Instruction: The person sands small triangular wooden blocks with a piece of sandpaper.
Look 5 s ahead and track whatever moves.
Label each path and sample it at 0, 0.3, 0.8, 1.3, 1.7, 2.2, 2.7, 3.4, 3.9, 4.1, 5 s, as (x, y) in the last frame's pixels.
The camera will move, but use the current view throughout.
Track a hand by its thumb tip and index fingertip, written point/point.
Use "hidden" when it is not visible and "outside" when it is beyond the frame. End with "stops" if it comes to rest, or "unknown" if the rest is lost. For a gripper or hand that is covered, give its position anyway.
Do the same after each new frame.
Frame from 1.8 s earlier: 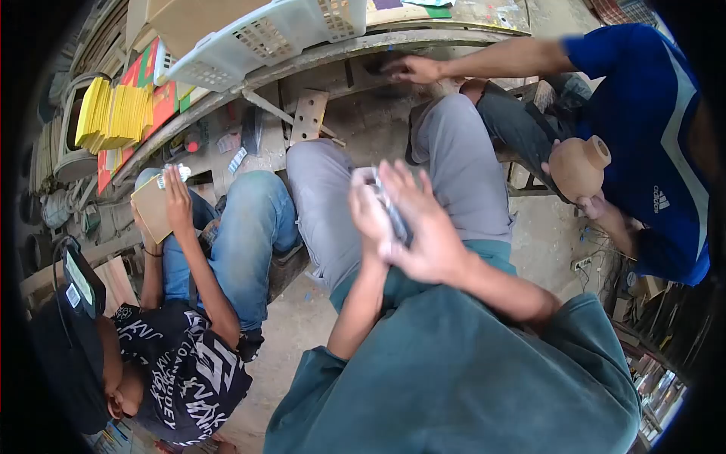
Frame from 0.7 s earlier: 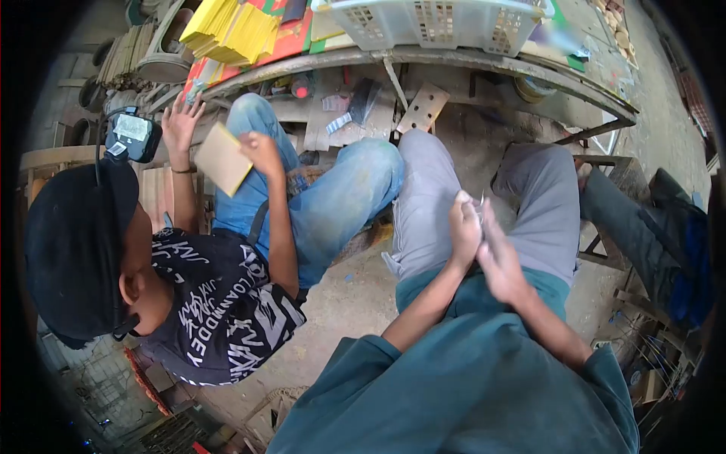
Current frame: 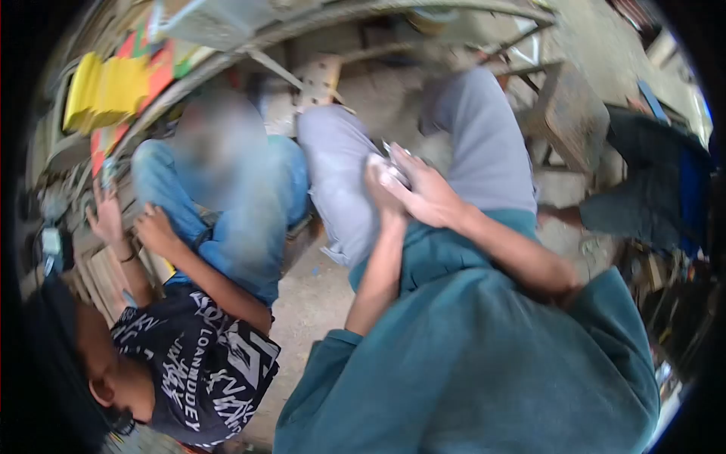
triangular wooden block: (392, 174) (391, 172) (387, 170) hidden hidden hidden hidden hidden (375, 137) (362, 110) hidden
folded sandpaper with blue-white backing: (394, 159) (397, 162) (390, 157) (385, 152) (390, 173) (388, 169) (382, 162) (396, 156) (399, 106) (389, 91) (361, 81)
left hand: (378, 163)/(393, 168) (382, 155)/(399, 160) (370, 154)/(386, 155) (367, 145)/(382, 143) (366, 158)/(384, 157) (371, 144)/(384, 140) unknown
right hand: (379, 192)/(399, 150) (382, 193)/(401, 148) (372, 182)/(395, 143) (364, 187)/(388, 138) (374, 204)/(389, 155) (376, 199)/(389, 149) (368, 185)/(382, 139) (387, 180)/(393, 131) (421, 128)/(396, 108) (412, 94)/(375, 75) (390, 95)/(351, 74)

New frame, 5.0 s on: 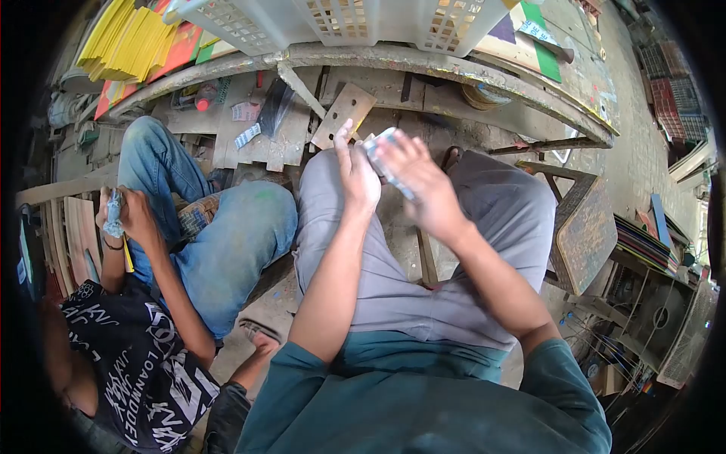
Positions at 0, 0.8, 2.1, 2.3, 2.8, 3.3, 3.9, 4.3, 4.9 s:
triangular wooden block: hidden (372, 158) (373, 140) (374, 140) (380, 135) (394, 136) (414, 144) (392, 144) (387, 143)
folded sandpaper with blue-white backing: (387, 161) (418, 109) (390, 146) (390, 139) (413, 134) (412, 142) (415, 127) (391, 139) (391, 145)
left hand: (354, 145)/(348, 120) (362, 136)/(386, 122) (363, 129)/(362, 139) (370, 124)/(369, 136) (385, 128)/(379, 127) (400, 137)/(394, 124) (415, 146)/(409, 133) (379, 135)/(386, 143) (372, 138)/(377, 142)
right hand: (413, 186)/(379, 151) (437, 138)/(418, 109) (409, 170)/(389, 139) (411, 172)/(391, 137) (422, 158)/(410, 120) (420, 177)/(406, 119) (428, 137)/(412, 123) (389, 164)/(390, 135) (395, 165)/(394, 142)

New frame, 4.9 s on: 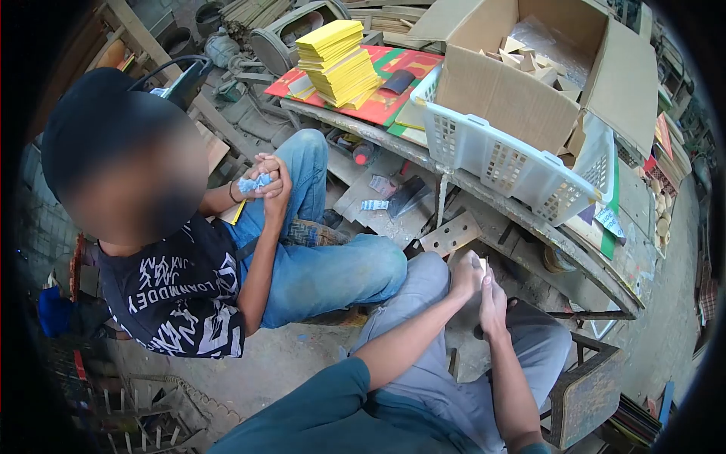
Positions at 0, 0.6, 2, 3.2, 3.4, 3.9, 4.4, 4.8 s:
left hand: (474, 258)/(475, 262) (476, 254)/(475, 258) (488, 262)/(479, 262) (486, 267)/(480, 264) (480, 256)/(475, 256) (483, 260)/(478, 261) (489, 266)/(483, 267) (479, 254)/(477, 255)
right hand: (486, 279)/(488, 266) (485, 281)/(484, 267) (497, 274)/(486, 271) (502, 274)/(494, 259) (499, 279)/(490, 262) (496, 277)/(486, 271) (498, 271)/(487, 266) (494, 278)/(484, 267)

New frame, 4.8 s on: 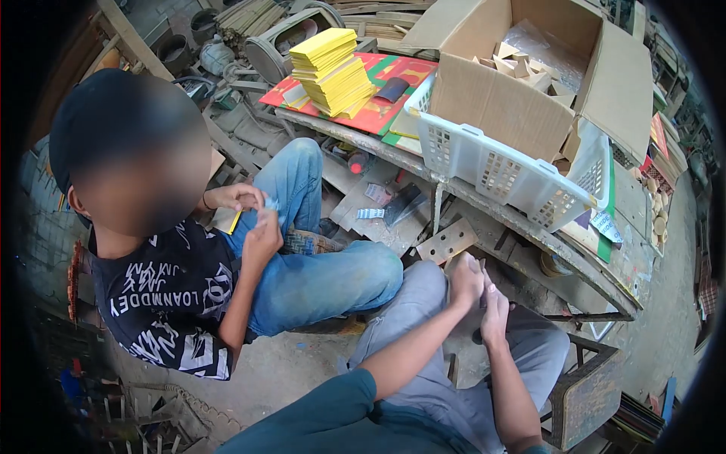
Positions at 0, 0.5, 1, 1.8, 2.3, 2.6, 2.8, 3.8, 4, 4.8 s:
right hand: (491, 284)/(481, 275) (490, 279)/(487, 268) (488, 282)/(483, 272) (483, 291)/(486, 272) (488, 284)/(490, 268) (484, 298)/(487, 269) (487, 293)/(487, 268) (493, 293)/(489, 267) (490, 293)/(486, 269) (496, 289)/(495, 265)

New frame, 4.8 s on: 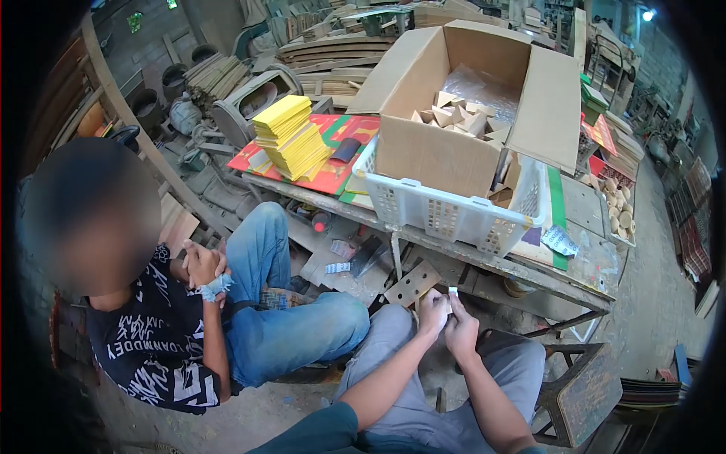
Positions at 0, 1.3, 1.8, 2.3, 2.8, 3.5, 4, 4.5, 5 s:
folded sandpaper with blue-white backing: (453, 295) (447, 299) (450, 300) (449, 299) (446, 303) (452, 298) (453, 292) (457, 288) (476, 280)
left hand: (442, 298)/(444, 300) (435, 297)/(432, 299) (438, 295)/(436, 297) (438, 298)/(437, 300) (436, 294)/(433, 296) (439, 294)/(439, 299) (440, 297)/(442, 302) (443, 296)/(444, 300) (434, 283)/(447, 292)
right hand: (459, 317)/(453, 296) (451, 321)/(446, 301) (455, 318)/(451, 296) (454, 320)/(449, 298) (449, 323)/(446, 305) (455, 321)/(450, 299) (452, 315)/(453, 295) (458, 309)/(458, 288) (481, 309)/(478, 284)

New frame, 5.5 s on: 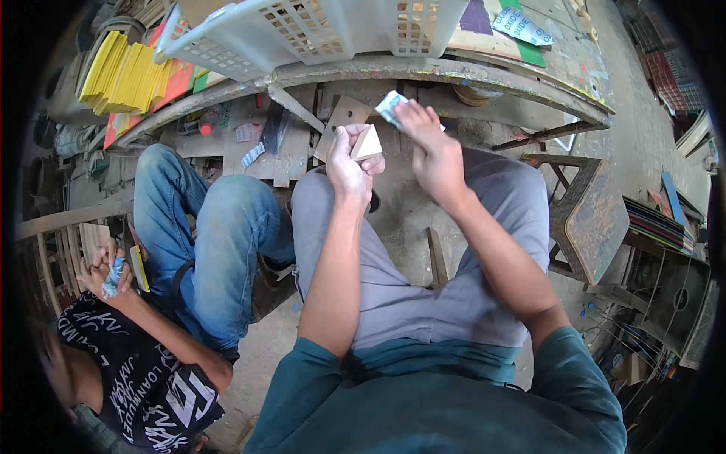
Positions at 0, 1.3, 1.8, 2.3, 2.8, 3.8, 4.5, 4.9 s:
triangular wooden block: (366, 144) (356, 141) (363, 150) (357, 143) (359, 140) hidden (329, 159) (261, 102)
folded sandpaper with blue-white backing: (396, 111) (396, 105) (394, 108) (390, 116) (380, 118) (362, 151) (396, 116) (396, 128)
left hand: (341, 128)/(365, 130) (321, 131)/(353, 127) (349, 124)/(384, 136) (343, 124)/(371, 127) (338, 127)/(351, 129) (364, 139)/(373, 142) (344, 151)/(343, 147) (220, 98)/(273, 55)
right hand: (416, 140)/(395, 113) (419, 138)/(401, 106) (419, 131)/(394, 108) (424, 141)/(395, 118) (413, 142)/(385, 120) (397, 164)/(361, 149) (422, 139)/(403, 120) (416, 145)/(400, 129)

